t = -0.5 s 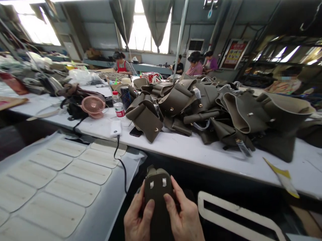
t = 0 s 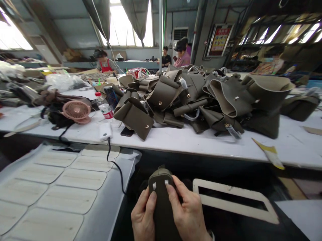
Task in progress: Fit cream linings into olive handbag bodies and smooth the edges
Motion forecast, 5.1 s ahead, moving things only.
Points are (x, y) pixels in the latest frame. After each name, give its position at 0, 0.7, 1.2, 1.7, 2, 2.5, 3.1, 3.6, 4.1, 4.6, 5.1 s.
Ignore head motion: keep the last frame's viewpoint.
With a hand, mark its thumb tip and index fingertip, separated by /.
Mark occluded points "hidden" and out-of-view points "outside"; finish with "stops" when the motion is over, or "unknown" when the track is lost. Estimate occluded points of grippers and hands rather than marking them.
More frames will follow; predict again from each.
olive handbag with metal feet: (164, 209) (183, 230) (190, 240) outside (188, 237) (184, 236) (190, 235) outside outside (195, 237) (191, 233)
left hand: (154, 192)/(155, 185) (171, 202)/(177, 198) (175, 200)/(179, 191) (175, 211)/(173, 193) (176, 213)/(172, 194) (166, 189)/(180, 181) (165, 194)/(177, 178) (171, 210)/(186, 188) (176, 210)/(184, 187) (177, 196)/(181, 185) (177, 193)/(178, 185)
right hand: (169, 187)/(165, 177) (190, 195)/(188, 202) (197, 200)/(196, 209) (198, 208)/(195, 190) (196, 210)/(195, 191) (196, 208)/(197, 187) (199, 216)/(198, 196) (198, 201)/(191, 193) (198, 206)/(192, 209) (202, 196)/(199, 186) (200, 201)/(196, 196)

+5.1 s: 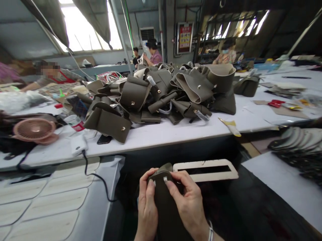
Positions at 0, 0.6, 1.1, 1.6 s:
olive handbag with metal feet: (165, 208) (164, 220) (133, 201) (152, 217)
left hand: (151, 179)/(154, 173) (146, 181)/(144, 177) (87, 207)/(77, 195) (141, 223)/(138, 196)
right hand: (170, 179)/(167, 176) (168, 216)/(171, 184) (162, 203)/(165, 187) (151, 182)/(157, 171)

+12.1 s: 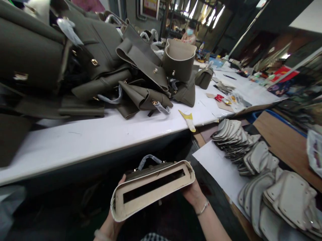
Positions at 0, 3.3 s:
right hand: (189, 162)/(177, 165) outside

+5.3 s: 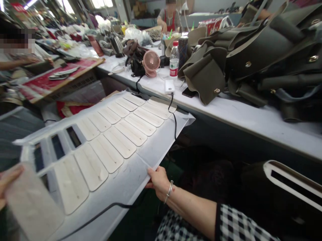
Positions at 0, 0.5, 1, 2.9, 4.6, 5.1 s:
olive handbag body with wrapped handle: (289, 204) (289, 204) (289, 204) (302, 215) (299, 215) (302, 216)
lining with cream base panel: hidden hidden (80, 96) hidden (310, 201) (317, 206)
right hand: (147, 170)/(145, 168) (144, 170)/(143, 168) (159, 161)/(159, 159) unknown

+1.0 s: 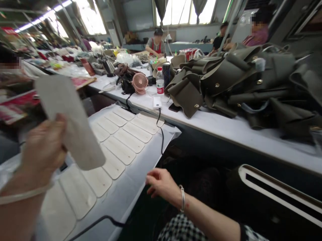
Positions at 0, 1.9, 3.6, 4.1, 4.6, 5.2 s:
olive handbag body with wrapped handle: (274, 204) (278, 215) (276, 214) (278, 214) stops
lining with cream base panel: (70, 124) hidden (281, 200) (287, 204) stops
left hand: (92, 112)/(98, 115) (236, 165)/(236, 168) (231, 169)/(235, 171) (233, 168)/(235, 169) (233, 167)/(237, 167) (234, 167)/(240, 168)

